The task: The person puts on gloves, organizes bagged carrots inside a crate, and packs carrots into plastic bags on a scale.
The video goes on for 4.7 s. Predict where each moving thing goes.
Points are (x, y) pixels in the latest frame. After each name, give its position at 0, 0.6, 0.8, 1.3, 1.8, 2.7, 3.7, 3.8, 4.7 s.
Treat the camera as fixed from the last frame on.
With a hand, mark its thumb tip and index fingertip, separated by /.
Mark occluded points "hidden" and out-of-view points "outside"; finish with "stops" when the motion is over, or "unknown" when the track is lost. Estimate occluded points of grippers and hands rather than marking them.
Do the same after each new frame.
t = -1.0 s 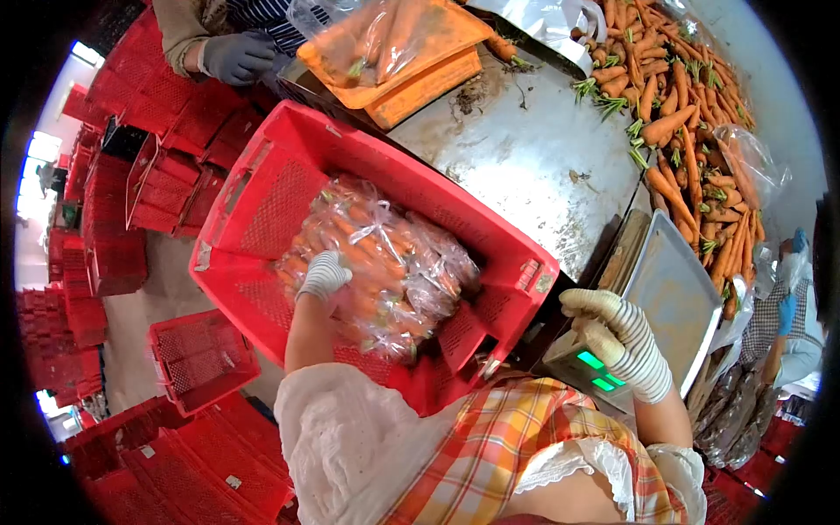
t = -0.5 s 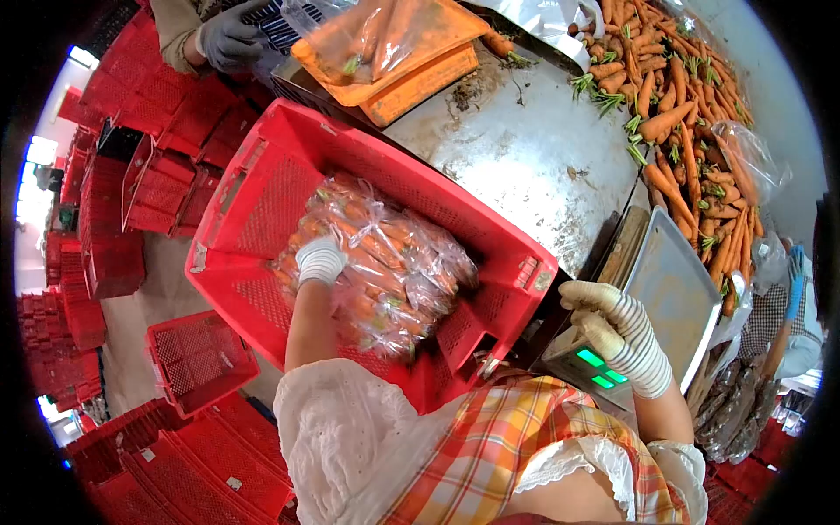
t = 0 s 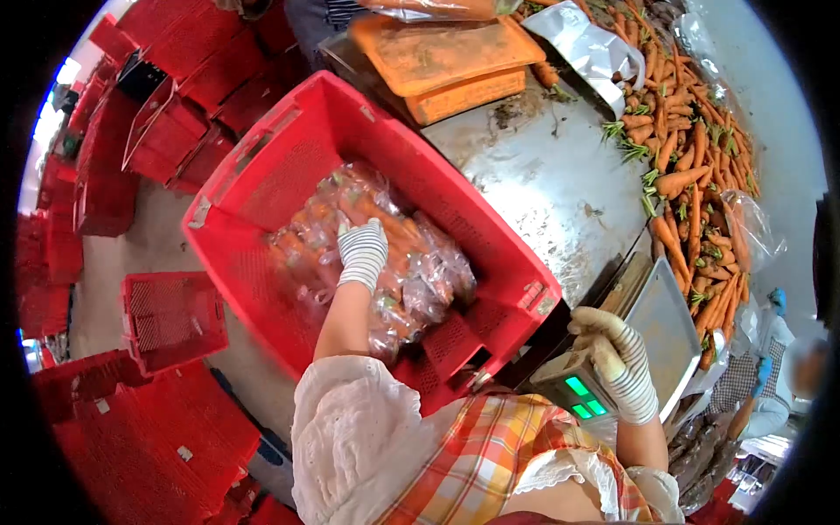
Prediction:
tied bag of carrots: (367, 234) (371, 265) (373, 273) (415, 284) stops
open clear plastic bag with carrots: (745, 231) (745, 231) (745, 231) (745, 231) (745, 231) (748, 231) (756, 402) (720, 400) (721, 432)
left hand: (382, 226)/(376, 226) (419, 322)/(413, 303) (409, 332)/(398, 312) (385, 245)/(349, 216) (696, 293)/(720, 276) (651, 299)/(669, 259) (744, 327)/(737, 263) (742, 333)/(737, 293) (744, 404)/(772, 350)
right hand: (593, 343)/(579, 317) (580, 402)/(568, 375) (580, 419)/(570, 395) (621, 436)/(619, 413) (704, 383)/(715, 387) (766, 252)/(779, 273) unknown

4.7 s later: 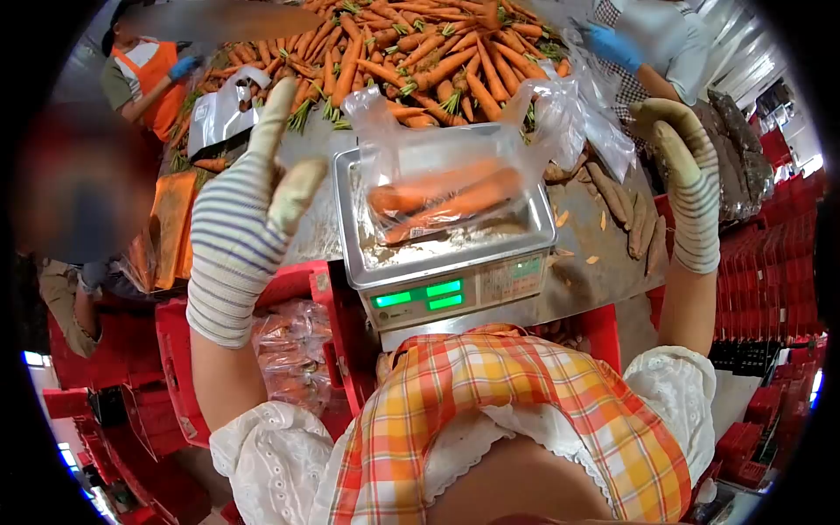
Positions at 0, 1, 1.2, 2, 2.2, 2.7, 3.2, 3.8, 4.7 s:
open clear plastic bag with carrots: (444, 177) (428, 211) (450, 215) (446, 128) (442, 125) (455, 117) (455, 121) (410, 206) (451, 200)
thick tapered carrot: (430, 188) (427, 222) (436, 224) (406, 118) (299, 185) stops
long carrot with green stem: hidden hidden hidden (521, 44) (508, 46) outside (492, 18) (414, 198) (452, 181)
left hand: (323, 161)/(285, 101) (221, 236)/(295, 178) (251, 262)/(329, 169) (355, 190)/(316, 130) (332, 180)/(309, 120) (371, 128)/(366, 122) (407, 109)/(391, 79) (340, 220)/(346, 155) (335, 291)/(252, 140)
right hand: (658, 123)/(643, 106) (503, 223)/(486, 201) (514, 242)/(501, 214) (464, 70)/(467, 69) (507, 46)/(513, 39) (530, 4)/outside (512, 53)/(490, 17) (448, 230)/(423, 197) (598, 223)/(561, 155)

